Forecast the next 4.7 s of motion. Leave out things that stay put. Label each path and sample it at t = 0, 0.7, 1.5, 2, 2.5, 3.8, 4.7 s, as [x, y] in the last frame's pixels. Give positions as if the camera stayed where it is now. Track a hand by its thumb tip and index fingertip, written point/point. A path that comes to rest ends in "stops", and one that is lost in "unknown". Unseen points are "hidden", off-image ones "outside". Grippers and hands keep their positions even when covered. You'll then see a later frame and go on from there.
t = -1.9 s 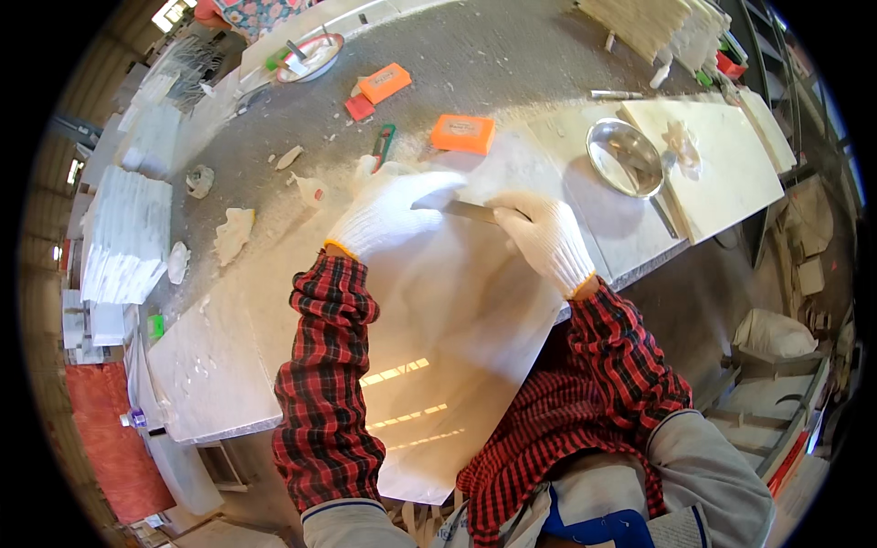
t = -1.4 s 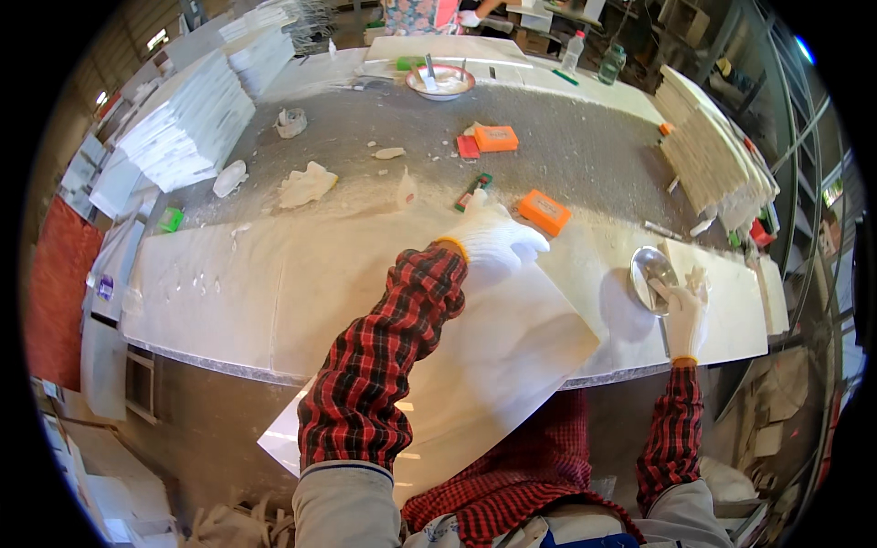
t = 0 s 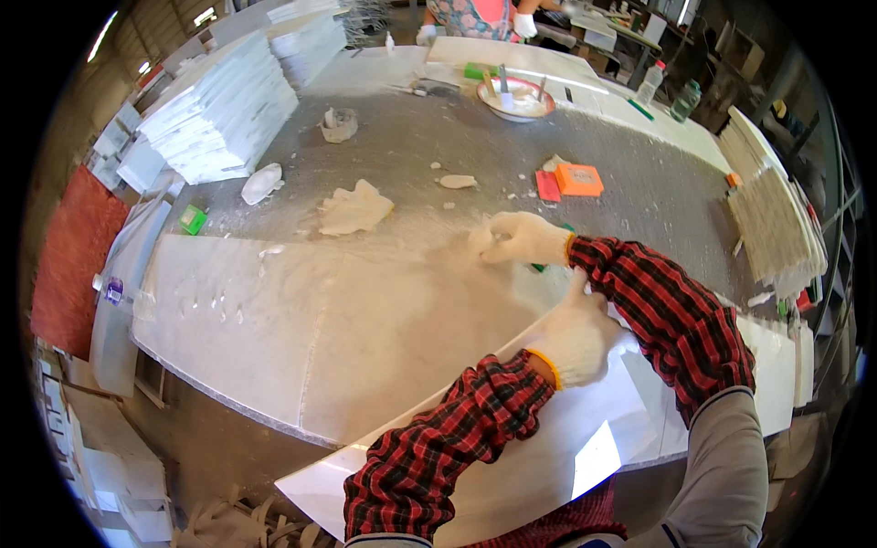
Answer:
white marble tile: [514, 445] [538, 443] [533, 443] [530, 441] [532, 442] [530, 436] [520, 445]
small white glue bottle: [480, 242] [663, 385] [654, 380] [650, 374] [653, 375] [650, 259] [650, 259]
left hand: [600, 346]/[620, 344] [594, 356]/[620, 335] [589, 355]/[612, 326] [589, 355]/[610, 323] [591, 350]/[620, 319] [562, 272]/[579, 245] [560, 272]/[579, 249]
right hand: [489, 261]/[487, 245] [658, 393]/[651, 379] [653, 368]/[643, 382] [652, 365]/[639, 371] [657, 368]/[647, 377] [699, 334]/[710, 314] [710, 382]/[711, 385]

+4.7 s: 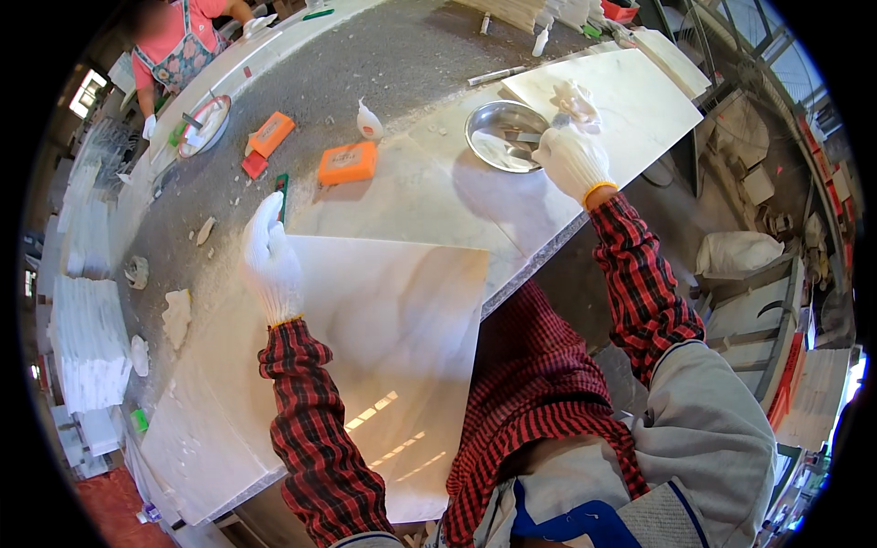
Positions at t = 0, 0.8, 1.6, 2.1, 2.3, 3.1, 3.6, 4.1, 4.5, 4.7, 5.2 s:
flat metal blade: [522, 137] [515, 140] [508, 149] [485, 159] [425, 190] [373, 222] [373, 221] [392, 219] [384, 210] [404, 207] [395, 209]
left hand: [273, 228]/[272, 198] [274, 228]/[278, 199] [273, 230]/[276, 200] [276, 229]/[279, 198] [277, 228]/[280, 198] [280, 225]/[284, 199] [280, 223]/[283, 198] [282, 223]/[284, 198] [283, 221]/[286, 196] [285, 221]/[283, 197] [424, 311]/[418, 261]
right hand: [536, 151]/[546, 151] [521, 164]/[522, 162] [527, 141]/[520, 145] [513, 155]/[498, 156] [458, 183]/[443, 184] [400, 210]/[393, 208] [401, 210]/[390, 210] [423, 208]/[414, 208] [411, 205]/[402, 198] [439, 207]/[429, 202] [422, 215]/[414, 204]

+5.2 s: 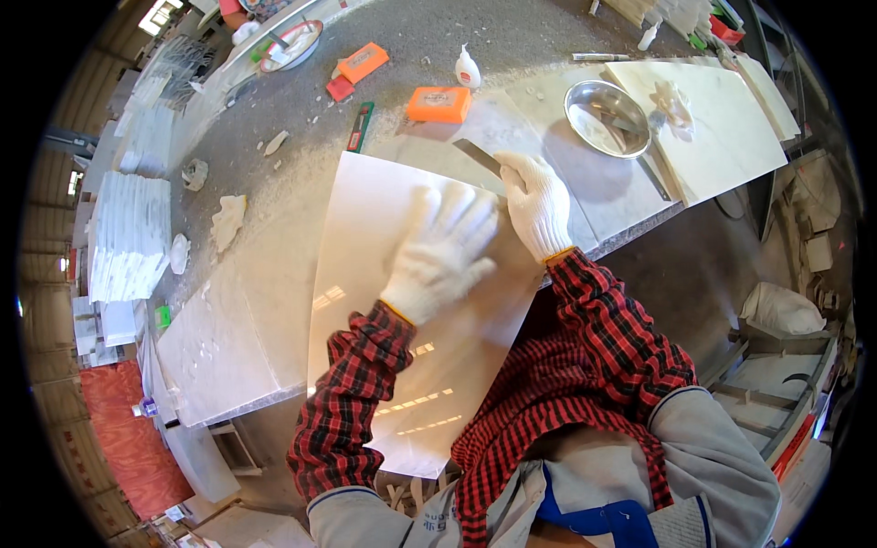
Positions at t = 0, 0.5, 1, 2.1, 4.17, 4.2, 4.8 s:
flat metal blade: [480, 158] [462, 154] [399, 165] [480, 197] [451, 184] [444, 182] [439, 172]
left hand: [484, 267]/[491, 215] [340, 196]/[323, 179] [338, 194]/[330, 190] [338, 200]/[330, 198] [359, 203]/[343, 180] stops
right hand: [506, 170]/[499, 158] [492, 173]/[479, 159] [423, 142]/[410, 140] [515, 185]/[490, 179] [454, 215]/[452, 173] [451, 214]/[449, 172] [446, 202]/[449, 162]

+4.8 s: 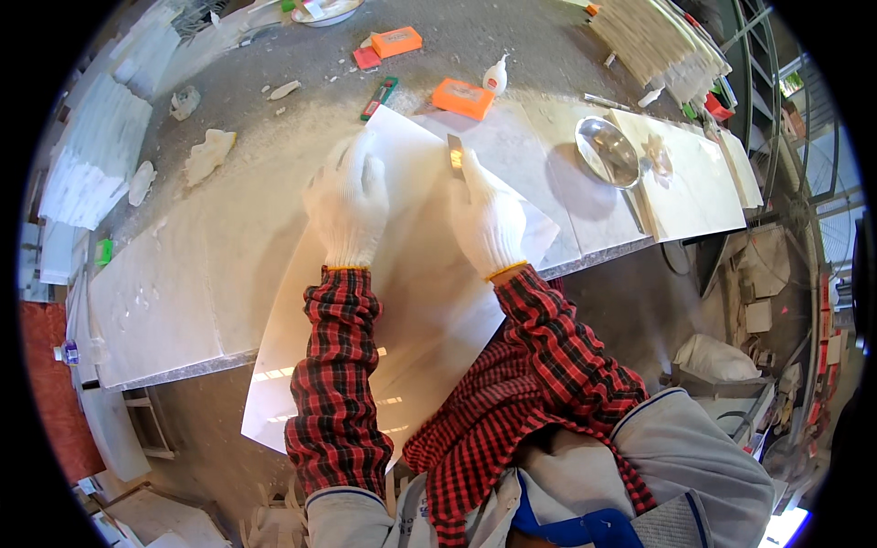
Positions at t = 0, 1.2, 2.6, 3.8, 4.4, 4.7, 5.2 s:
white marble tile: [404, 285] [406, 284] [410, 279] [409, 271] [411, 266] [410, 267] [412, 273]
flat metal blade: [456, 156] [432, 142] [510, 152] hidden [467, 128] [509, 160] [457, 121]
orange rectangular block: [462, 99] [462, 99] [462, 99] [445, 101] [459, 140] [499, 169] [451, 134]
left hand: [374, 162]/[369, 137] [384, 158]/[360, 127] [379, 162]/[349, 128] [350, 180]/[318, 160] [355, 177]/[330, 158] stops
right hand: [454, 185]/[468, 150] [433, 173]/[441, 132] [520, 188]/[514, 161] [450, 107]/[450, 91] [463, 152]/[456, 126] [501, 176]/[483, 147] [460, 150]/[452, 126]

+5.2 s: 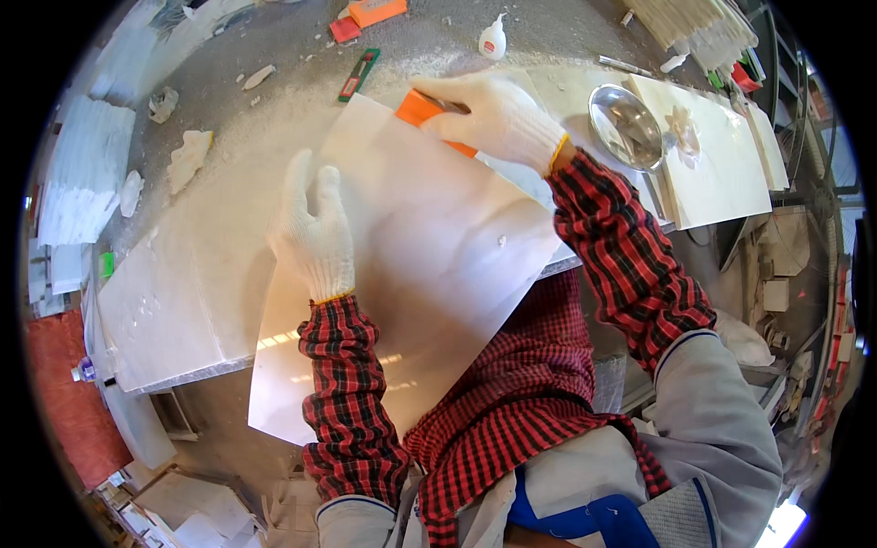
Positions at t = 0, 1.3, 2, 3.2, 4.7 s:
white marble tile: [401, 274] [397, 285] [393, 289] [407, 286] [389, 289]
flat metal blade: [443, 101] hidden hidden [630, 144] [341, 212]
orange rectangular block: [434, 119] [524, 116] stops
left hand: [327, 175]/[302, 159] [320, 172]/[301, 157] [315, 173]/[294, 159] [317, 176]/[306, 158] [357, 202]/[361, 204]
right hand: [447, 136]/[438, 107] [342, 216]/[347, 152] [508, 221]/[549, 170] [631, 153]/[641, 147] [374, 237]/[376, 225]

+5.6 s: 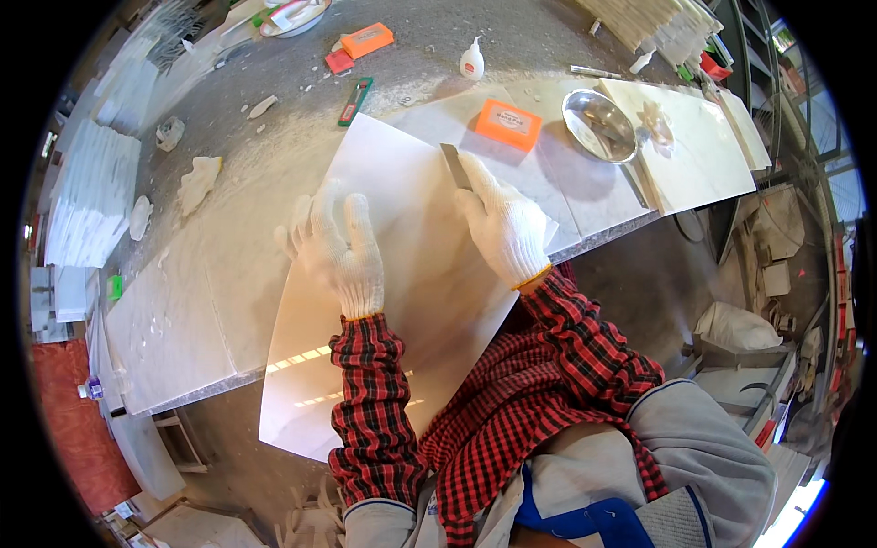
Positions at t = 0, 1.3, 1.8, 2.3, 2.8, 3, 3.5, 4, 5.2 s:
white marble tile: [401, 288] [400, 281] [398, 282] [398, 284] [386, 289] [386, 292] [401, 305] [470, 303] [420, 302]
flat metal blade: [455, 167] [447, 169] [440, 164] [447, 164] [468, 133] [498, 111] [481, 172] [601, 243] [609, 248]
left hand: [349, 200]/[334, 187] [354, 204]/[337, 190] [352, 202]/[335, 188] [347, 214]/[314, 195] [272, 435]/[268, 439] [279, 437]/[288, 427] [276, 436]/[282, 426] [241, 380]/[239, 371] [241, 369]/[220, 365]
right hand: [464, 196]/[466, 156] [451, 194]/[457, 160] [445, 196]/[450, 160] [447, 200]/[454, 156] [482, 163]/[476, 160] [504, 141]/[496, 144] [498, 201]/[492, 200] [604, 267]/[592, 258] [619, 270]/[622, 257]

